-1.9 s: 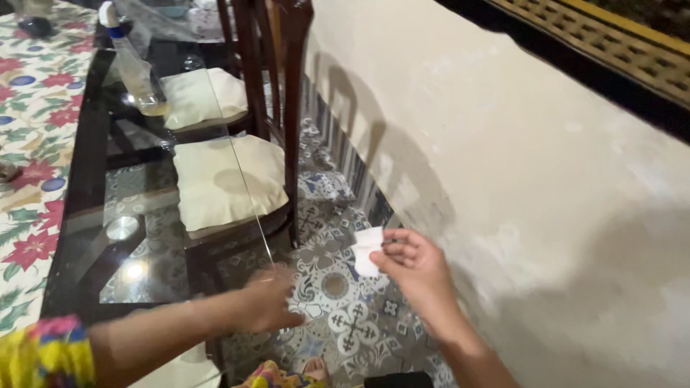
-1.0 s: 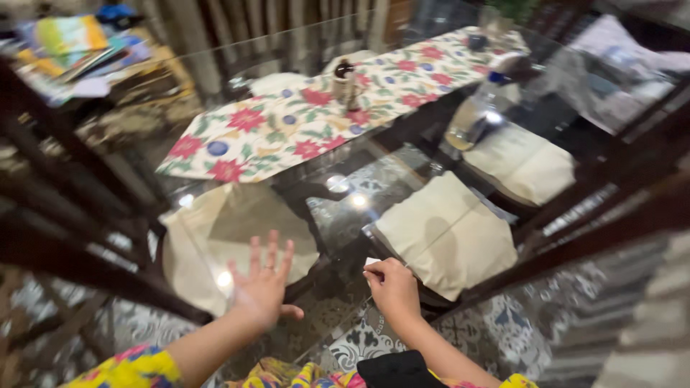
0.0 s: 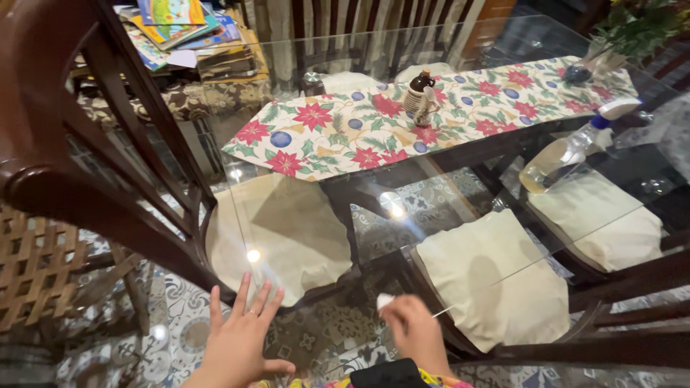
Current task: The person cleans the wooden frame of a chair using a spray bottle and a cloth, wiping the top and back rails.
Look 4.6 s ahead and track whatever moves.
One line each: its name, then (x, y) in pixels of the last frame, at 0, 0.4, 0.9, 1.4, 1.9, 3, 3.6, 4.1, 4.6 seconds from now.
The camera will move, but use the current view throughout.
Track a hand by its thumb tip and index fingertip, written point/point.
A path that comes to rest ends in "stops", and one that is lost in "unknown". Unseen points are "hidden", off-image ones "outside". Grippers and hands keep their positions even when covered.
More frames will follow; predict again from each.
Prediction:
small white wiping cloth: (385, 303) (508, 313) (404, 327) (419, 304) (475, 344) (362, 254) (395, 251) (420, 249) (398, 235)
left hand: (291, 376)/(280, 287) (290, 352)/(284, 290) (277, 350)/(282, 291) (273, 342)/(276, 300) (270, 345)/(269, 307) (282, 337)/(271, 318) (280, 337)/(272, 311) (305, 295)/(292, 292) (410, 228)/(413, 225)
right hand: (398, 308)/(398, 304) (503, 304)/(505, 299) (424, 325)/(414, 321) (438, 311)/(428, 305) (485, 344)/(466, 335) (359, 237)/(362, 236) (309, 243)/(303, 239) (421, 240)/(423, 237) (423, 224)/(416, 219)

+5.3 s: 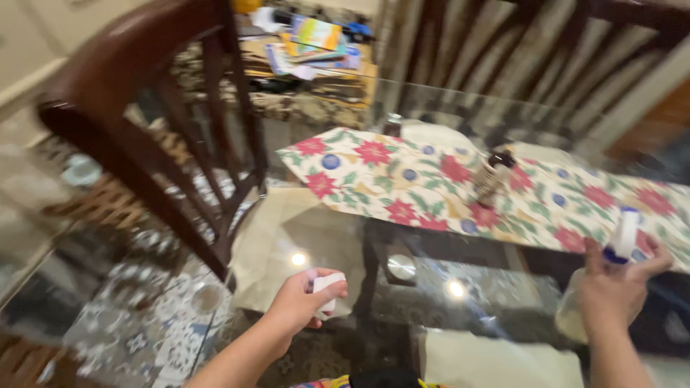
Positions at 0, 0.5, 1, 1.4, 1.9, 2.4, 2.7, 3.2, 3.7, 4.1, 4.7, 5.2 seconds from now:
small white wiping cloth: (327, 291) (218, 284) (155, 271) (154, 268) (169, 275) (213, 248) (234, 247) (165, 187) (145, 69) (83, 97) (134, 38) (110, 98)
clear spray bottle with white and blue trigger: (602, 280) (281, 216) (188, 172) (191, 154) (246, 138) (324, 203) (351, 216) (297, 197) stops
left hand: (344, 288)/(342, 284) (228, 283)/(225, 271) (162, 271)/(167, 261) (157, 266)/(168, 256) (169, 268)/(179, 257) (212, 252)/(209, 234) (234, 247)/(234, 234) (149, 190)/(162, 185) (108, 172)/(92, 132) (128, 163)/(133, 141) (127, 160)/(134, 147) (114, 157)/(124, 156)
right hand: (590, 248)/(645, 251) (270, 158)/(270, 152) (157, 115)/(178, 127) (170, 95)/(186, 107) (236, 60)/(245, 74) (308, 164)/(317, 161) (337, 187)/(358, 174) (187, 186)/(182, 157) (148, 62)/(152, 45) (101, 91)/(94, 83) (136, 41)/(133, 34) (125, 101)/(108, 97)

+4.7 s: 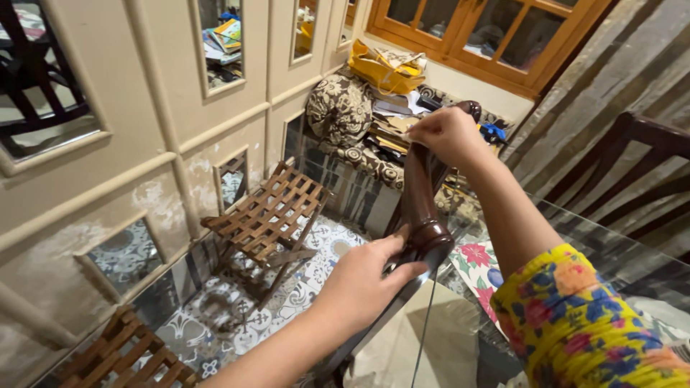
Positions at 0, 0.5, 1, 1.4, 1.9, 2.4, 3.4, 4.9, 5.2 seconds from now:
small white wiping cloth: (410, 136) (412, 200) (422, 133) (422, 193) (418, 170) (412, 201) (429, 142) (468, 138) (432, 185)
left hand: (421, 270)/(411, 248) (418, 266)/(405, 256) (419, 265)/(406, 251) (412, 260)/(403, 246) (412, 260)/(412, 240) (403, 258)/(403, 239) (385, 211)/(393, 162) (401, 193)/(403, 159) (398, 187)/(400, 157)
right hand: (412, 138)/(410, 132) (425, 207)/(412, 199) (423, 140)/(421, 132) (429, 202)/(423, 190) (433, 176)/(426, 163) (423, 205)/(410, 200) (436, 148)/(438, 137) (467, 144)/(471, 140) (435, 197)/(438, 184)

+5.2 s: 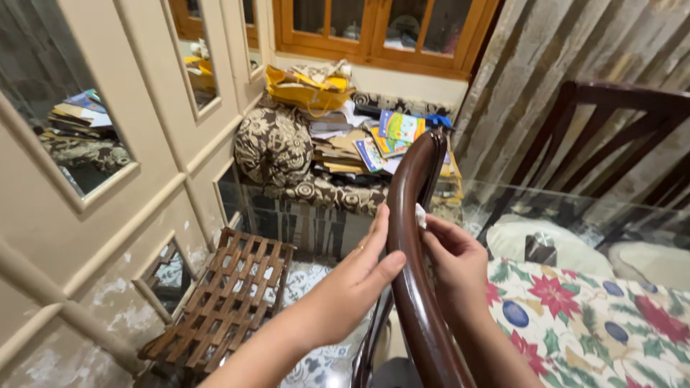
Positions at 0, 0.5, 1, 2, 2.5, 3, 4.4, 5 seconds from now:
small white wiping cloth: (420, 217) (436, 154) (444, 177) (424, 207) (416, 209) (397, 206) (562, 339) outside
left hand: (398, 256)/(382, 209) (397, 255)/(380, 210) (392, 256)/(375, 211) (390, 257)/(375, 212) (393, 258)/(378, 214) (393, 268)/(380, 237) (368, 263)/(375, 227) outside
right hand: (429, 229)/(426, 213) (441, 163)/(440, 153) (441, 182)/(442, 176) (426, 206)/(429, 199) (425, 222)/(422, 202) (421, 214)/(401, 198) (582, 360)/(571, 330) outside

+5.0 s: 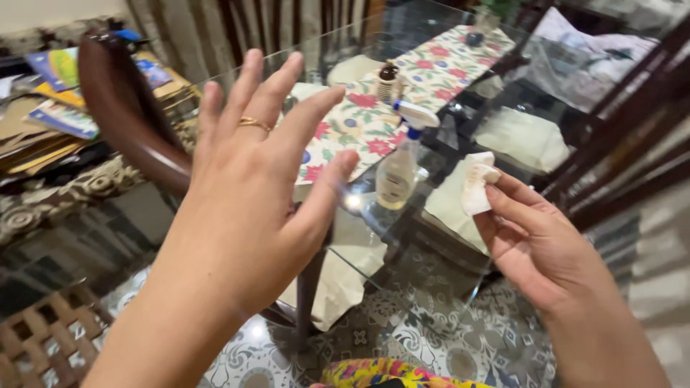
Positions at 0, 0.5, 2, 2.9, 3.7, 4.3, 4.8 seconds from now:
small white wiping cloth: (478, 182) (668, 231) outside outside outside outside outside
left hand: (341, 154)/(331, 88) (582, 230)/(574, 164) outside outside/(687, 201) (689, 206)/(679, 204) outside/(677, 201) outside/(679, 202)
right hand: (496, 190)/(489, 174) outside/(685, 224) outside outside outside outside outside

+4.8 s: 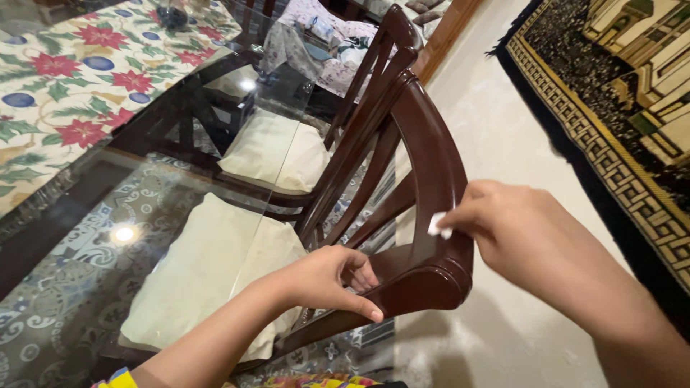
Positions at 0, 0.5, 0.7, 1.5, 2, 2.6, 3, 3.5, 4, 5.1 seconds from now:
small white wiping cloth: (440, 225) (426, 187) (417, 174) (441, 249) (416, 182) (411, 201) (414, 232) (457, 259) (439, 234) (465, 153)
left hand: (375, 320)/(369, 292) (378, 320)/(371, 290) (378, 318)/(369, 288) (370, 314)/(364, 286) (376, 313)/(368, 284) (381, 316)/(370, 288) (379, 318)/(371, 288) (365, 326)/(359, 288) (384, 310)/(388, 233) (361, 307)/(367, 235)
right hand: (465, 228)/(438, 222) (434, 185)/(431, 184) (419, 175)/(426, 170) (460, 255)/(436, 243) (421, 184)/(424, 179) (416, 198)/(420, 194) (431, 217)/(422, 222) (474, 270)/(464, 264) (461, 243)/(447, 231) (473, 165)/(469, 159)

